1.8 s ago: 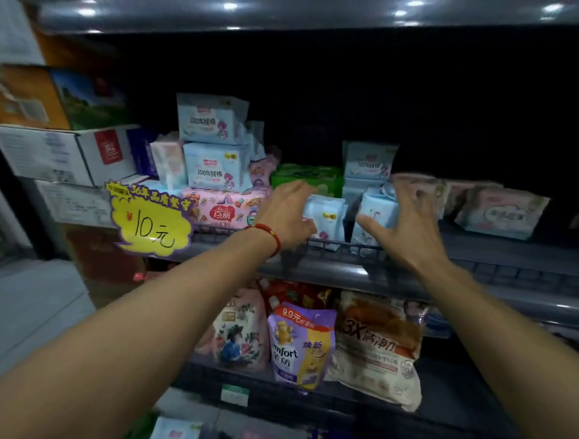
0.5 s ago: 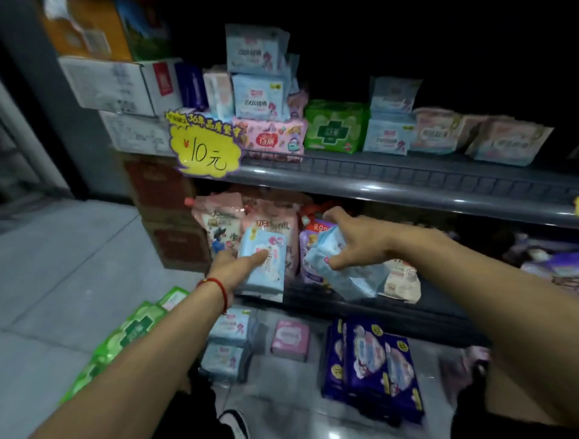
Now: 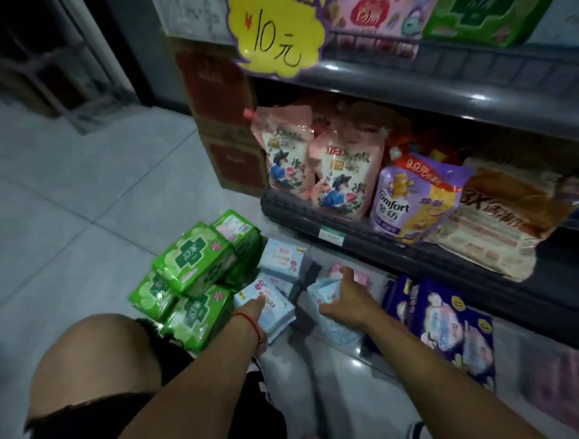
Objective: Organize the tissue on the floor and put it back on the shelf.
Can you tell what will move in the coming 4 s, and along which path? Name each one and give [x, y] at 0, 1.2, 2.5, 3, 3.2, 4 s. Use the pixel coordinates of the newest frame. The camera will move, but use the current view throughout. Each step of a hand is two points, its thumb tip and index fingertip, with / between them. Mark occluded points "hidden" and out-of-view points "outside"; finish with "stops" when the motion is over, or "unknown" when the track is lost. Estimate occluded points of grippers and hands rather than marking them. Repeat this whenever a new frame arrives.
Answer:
light blue tissue pack: [269, 306] [270, 345] [280, 329] stops
light blue tissue pack: [335, 312] [290, 358] hidden hidden hidden hidden
left hand: [264, 295]/[268, 307] [272, 329]/[255, 343] [342, 243]/[347, 246] [462, 46]/[465, 27] [461, 26]/outside outside
right hand: [317, 304]/[340, 271] [313, 332]/[310, 339] [371, 242]/[363, 240] outside [556, 39]/[563, 9] outside

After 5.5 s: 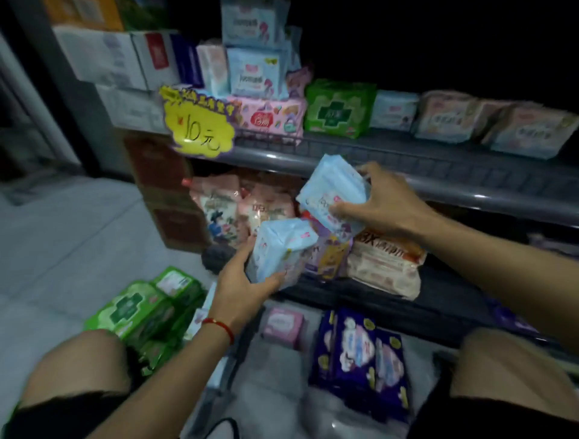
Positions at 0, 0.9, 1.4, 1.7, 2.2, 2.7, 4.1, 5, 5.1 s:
light blue tissue pack: [281, 251] [232, 384] [196, 366] [198, 363] [199, 363] [213, 370] stops
light blue tissue pack: [333, 193] [285, 321] [253, 329] [233, 313] [218, 306] [224, 306] stops
light blue tissue pack: [394, 110] hidden hidden hidden hidden hidden [388, 98] [355, 136] [313, 181]
left hand: [284, 275]/[269, 244] [229, 390]/[228, 392] [195, 373]/[198, 377] [196, 362]/[203, 363] [183, 372]/[198, 379] [206, 342]/[187, 351] [381, 135]/[375, 105] [334, 143]/[328, 143] [299, 183]/[290, 185]
right hand: [331, 206]/[355, 179] [282, 326]/[293, 315] [251, 332]/[264, 325] [233, 317]/[245, 301] [220, 295]/[237, 298] [251, 296]/[253, 297] [393, 118]/[401, 86] [354, 122]/[369, 141] [315, 172]/[326, 190]

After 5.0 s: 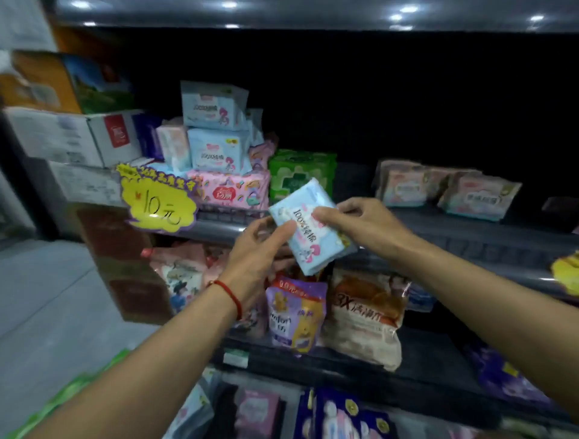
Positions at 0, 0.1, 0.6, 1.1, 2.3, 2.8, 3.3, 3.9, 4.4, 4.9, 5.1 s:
light blue tissue pack: [310, 226] [274, 269] outside outside hidden hidden hidden hidden hidden hidden hidden
pink and blue tissue pack: [404, 186] [404, 186] [404, 186] [404, 186] [404, 186] [404, 186] [412, 185] [563, 216] outside outside outside
pink and blue tissue pack: [479, 197] [479, 197] [479, 197] [479, 197] [479, 197] [479, 197] [470, 195] outside outside outside outside
left hand: [293, 226]/[288, 223] [259, 268]/[252, 265] outside outside [335, 242]/[336, 217] [401, 202]/[399, 181] [403, 194]/[404, 169] outside/[574, 225] outside outside outside
right hand: [310, 209]/[328, 221] [275, 257]/[290, 271] [215, 389]/[222, 386] [231, 397]/[229, 388] [356, 243]/[349, 236] [449, 213]/[451, 204] [491, 209]/[495, 182] outside outside outside outside

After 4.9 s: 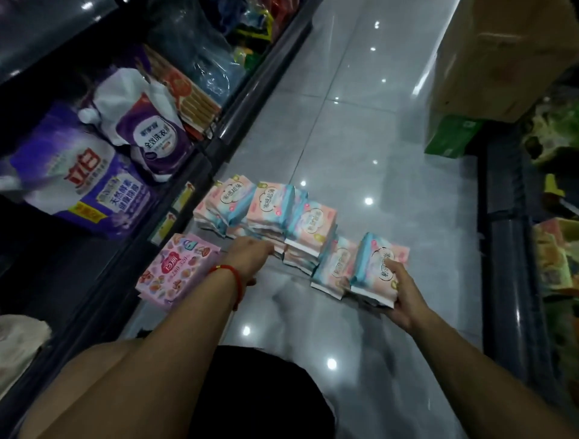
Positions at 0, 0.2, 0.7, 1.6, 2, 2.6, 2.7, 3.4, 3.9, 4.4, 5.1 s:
pink and blue tissue pack: [371, 297] [343, 278] [338, 275] hidden hidden hidden hidden hidden hidden hidden hidden
pink and blue tissue pack: [380, 268] [350, 253] [347, 250] hidden hidden hidden hidden [346, 250] stops
pink and blue tissue pack: hidden hidden hidden hidden hidden outside outside outside [253, 248] [393, 326] [368, 303]
pink and blue tissue pack: outside outside outside outside outside outside outside outside [317, 248] [411, 305] [377, 280]
left hand: [271, 247]/[269, 245] [265, 243]/[265, 243] [257, 241]/[257, 242] outside outside outside outside outside [272, 235]/[274, 243] [291, 254]/[292, 260] [280, 246]/[280, 249]
right hand: [381, 263]/[372, 265] [353, 246]/[345, 254] [358, 235]/[345, 248] outside outside outside outside outside [318, 236]/[299, 245] [412, 299]/[402, 300] [376, 270]/[378, 283]

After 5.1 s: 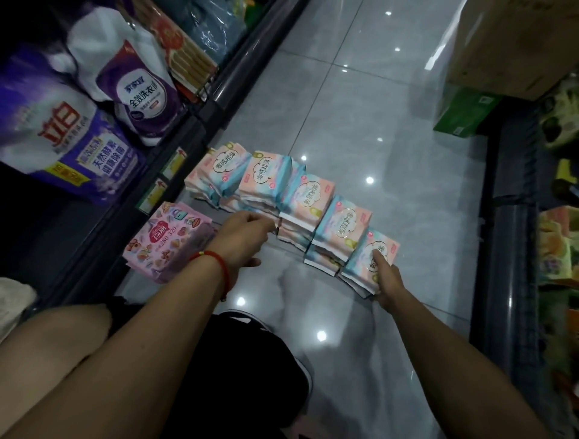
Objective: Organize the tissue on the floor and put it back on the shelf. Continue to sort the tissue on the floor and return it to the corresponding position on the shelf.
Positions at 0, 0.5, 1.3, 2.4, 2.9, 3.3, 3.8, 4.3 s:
pink and blue tissue pack: [360, 282] [353, 301] hidden hidden hidden hidden hidden hidden
pink and blue tissue pack: [372, 260] [354, 282] hidden hidden hidden hidden hidden hidden
left hand: [271, 221]/[272, 224] [220, 212]/[224, 204] unknown
right hand: [371, 250]/[373, 263] [357, 232]/[355, 223] unknown

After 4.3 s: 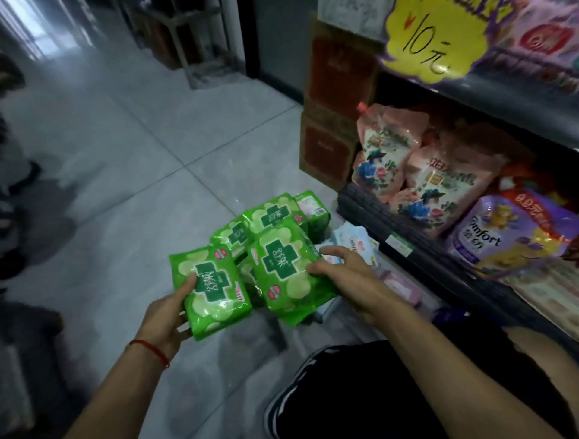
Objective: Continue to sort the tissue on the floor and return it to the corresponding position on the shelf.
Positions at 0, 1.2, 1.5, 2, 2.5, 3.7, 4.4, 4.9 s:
green tissue pack with cross logo: [288, 269] [221, 317] [219, 312] hidden hidden hidden hidden hidden
light blue tissue pack: outside outside outside outside outside outside [383, 172] [299, 267]
light blue tissue pack: outside outside outside outside outside outside [470, 223] [387, 269]
left hand: [201, 278]/[204, 289] [198, 293]/[196, 291] [203, 283]/[198, 282] [259, 245]/[252, 223] [520, 93]/[533, 55] outside [395, 189]/[372, 173] [309, 266]/[300, 272]
right hand: [303, 269]/[314, 254] [252, 294]/[257, 274] [290, 290]/[285, 283] [334, 254]/[326, 249] outside outside [504, 217]/[521, 196] [410, 267]/[421, 257]

